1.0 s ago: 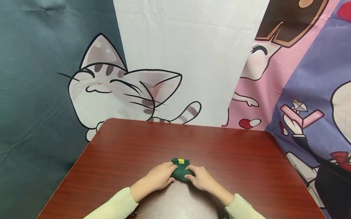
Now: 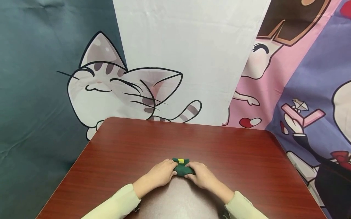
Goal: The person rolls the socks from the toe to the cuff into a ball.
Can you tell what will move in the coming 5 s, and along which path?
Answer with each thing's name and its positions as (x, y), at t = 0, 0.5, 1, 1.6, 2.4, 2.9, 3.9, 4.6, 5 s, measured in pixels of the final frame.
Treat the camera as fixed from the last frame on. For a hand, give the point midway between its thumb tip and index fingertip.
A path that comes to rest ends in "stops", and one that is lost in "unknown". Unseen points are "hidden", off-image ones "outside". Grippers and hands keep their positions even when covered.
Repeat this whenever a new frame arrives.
green socks with yellow tags: (182, 168) (182, 169) (182, 170) (182, 169) (183, 167) (184, 167) (186, 162) (196, 154) (192, 155)
left hand: (176, 172) (175, 173) (175, 172) (175, 169) (178, 168) (178, 170) (182, 164) (183, 152) (189, 156)
right hand: (185, 174) (185, 174) (185, 173) (188, 171) (187, 165) (186, 166) (187, 164) (198, 158) (194, 162)

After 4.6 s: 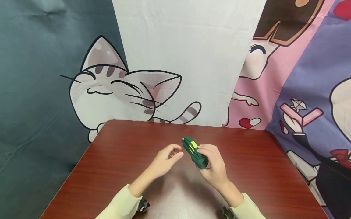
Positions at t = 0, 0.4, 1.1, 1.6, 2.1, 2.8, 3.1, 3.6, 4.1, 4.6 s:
green socks with yellow tags: (195, 153) (191, 155) (188, 159) (189, 162) (187, 161) (186, 162) (187, 164) (187, 163) (186, 160) (180, 158)
left hand: (183, 151) (188, 155) (187, 157) (189, 160) (187, 165) (183, 165) (182, 168) (184, 164) (185, 155) (180, 154)
right hand: (196, 156) (193, 161) (193, 162) (193, 159) (191, 161) (195, 158) (192, 158) (187, 154) stops

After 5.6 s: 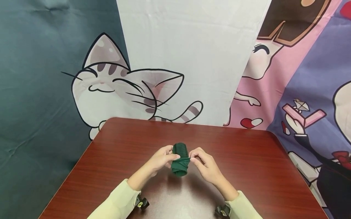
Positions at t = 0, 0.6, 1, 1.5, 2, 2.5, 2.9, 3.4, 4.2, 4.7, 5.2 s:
green socks with yellow tags: (180, 159) (178, 151) (180, 147) (184, 148) (184, 145) (184, 144) (185, 143) (189, 151) (190, 154) stops
left hand: (179, 155) (177, 148) (178, 143) (181, 147) (182, 144) (181, 144) (182, 142) (186, 148) (187, 151) stops
right hand: (191, 161) (186, 166) (183, 168) (187, 166) (194, 162) (196, 160) (195, 157) (194, 148) (194, 150) stops

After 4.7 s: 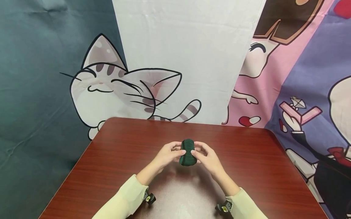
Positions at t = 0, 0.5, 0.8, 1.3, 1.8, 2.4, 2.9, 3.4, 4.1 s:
left hand: (185, 149) (185, 150) (185, 150) (186, 150) (185, 151) (185, 154) (186, 156) (185, 156) (181, 153)

